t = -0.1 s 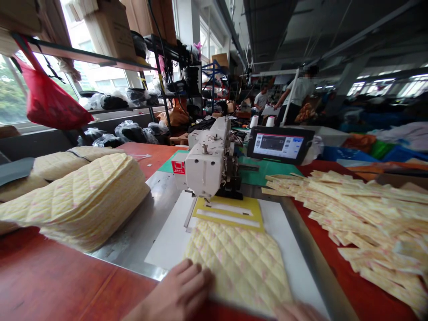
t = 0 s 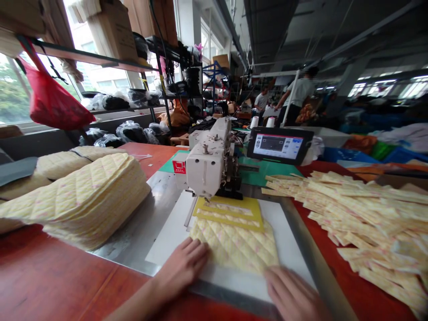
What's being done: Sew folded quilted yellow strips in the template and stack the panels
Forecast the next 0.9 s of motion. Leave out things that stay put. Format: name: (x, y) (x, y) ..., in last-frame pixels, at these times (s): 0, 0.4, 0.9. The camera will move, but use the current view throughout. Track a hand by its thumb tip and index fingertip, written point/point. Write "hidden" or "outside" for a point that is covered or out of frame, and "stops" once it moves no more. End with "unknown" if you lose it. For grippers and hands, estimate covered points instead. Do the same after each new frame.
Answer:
quilted yellow panel: (233, 239) (226, 216) (227, 219)
left hand: (207, 260)/(210, 258) (197, 230)/(206, 226) (197, 234)/(203, 229)
right hand: (274, 273)/(259, 269) (260, 242)/(249, 237) (259, 246)/(248, 241)

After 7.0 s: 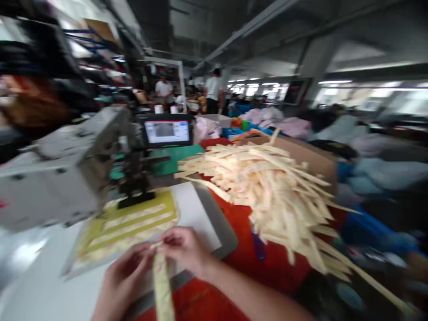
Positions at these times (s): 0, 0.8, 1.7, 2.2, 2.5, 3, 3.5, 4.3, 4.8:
yellow fabric strip: (163, 285) (167, 304) (140, 211) (137, 214) (137, 214) (138, 212) (142, 207) (145, 211) (137, 214)
left hand: (160, 245)/(159, 242) (152, 250)/(150, 251) (84, 270)/(103, 262) (69, 268)/(81, 261) (94, 239)/(105, 227) (93, 239)/(101, 232) (95, 237)/(104, 234) (93, 246)/(102, 240) (84, 294)/(99, 265)
right hand: (152, 253)/(156, 246) (157, 245)/(157, 246) (105, 230)/(104, 235) (108, 235)/(96, 238) (112, 231)/(95, 236) (118, 226)/(104, 229) (127, 214)/(114, 219) (127, 219)/(116, 225) (148, 210)/(152, 206)

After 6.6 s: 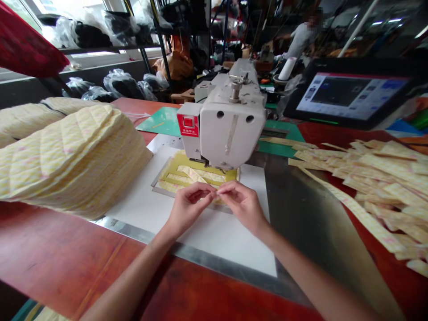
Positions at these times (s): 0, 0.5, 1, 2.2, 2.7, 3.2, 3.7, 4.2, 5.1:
yellow fabric strip: (198, 177) (197, 178) (201, 177) (201, 167) (202, 169) (200, 170) (205, 169) (202, 166) (252, 183)
left hand: (217, 195)/(216, 194) (219, 193)/(216, 193) (236, 206)/(237, 206) (220, 181)/(227, 184) (214, 183)/(226, 182) (208, 180)/(222, 182) (210, 179)/(222, 181) (203, 176)/(214, 177) (211, 196)/(223, 195)
right hand: (221, 194)/(220, 195) (221, 192)/(219, 192) (252, 176)/(245, 181) (247, 178)/(242, 182) (233, 187)/(223, 181) (233, 187)/(222, 182) (240, 187)/(229, 183) (230, 188)/(223, 188) (240, 197)/(229, 193)

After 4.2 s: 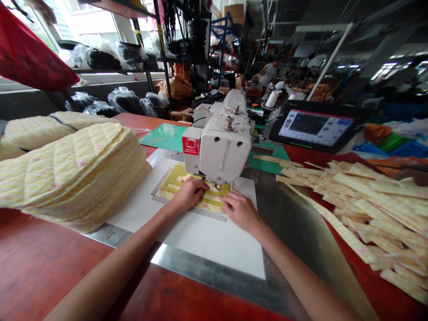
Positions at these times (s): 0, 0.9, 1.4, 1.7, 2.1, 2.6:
quilted yellow panel: (194, 190) (194, 190) (194, 190) (241, 206) (301, 242) (286, 285)
yellow fabric strip: (199, 180) (244, 196) (244, 196) (244, 196) (300, 230) (326, 298)
left hand: (199, 189)/(210, 191) (207, 209)/(217, 208) (226, 238)/(226, 236) (242, 241)/(241, 246) (244, 255)/(243, 263) outside
right hand: (224, 202)/(218, 202) (233, 210)/(223, 206) (280, 226)/(275, 217) (275, 228)/(281, 226) (322, 276)/(336, 299) outside

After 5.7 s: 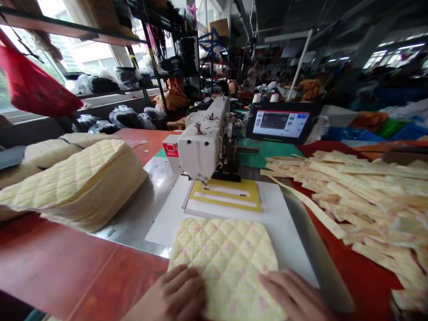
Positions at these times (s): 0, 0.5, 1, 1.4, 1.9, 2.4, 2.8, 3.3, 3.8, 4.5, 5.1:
quilted yellow panel: (224, 266) (227, 209) (220, 204) (220, 198) (216, 198) (216, 199) (217, 199) (220, 199) (222, 200) (222, 198) (226, 199)
yellow fabric strip: (310, 202) (310, 202) (310, 202) (310, 202) (310, 202) (310, 202) (310, 202) (310, 202) (310, 202) (310, 202) (299, 211)
right hand: (282, 300)/(260, 280) (257, 237)/(252, 233) (257, 230)/(250, 228) (257, 221)/(248, 216) (258, 223)/(254, 220) (255, 221)/(251, 216) (261, 221)/(254, 217) (259, 222)/(252, 223) (262, 225)/(257, 226) (267, 224)/(258, 225) (286, 197)/(285, 202)

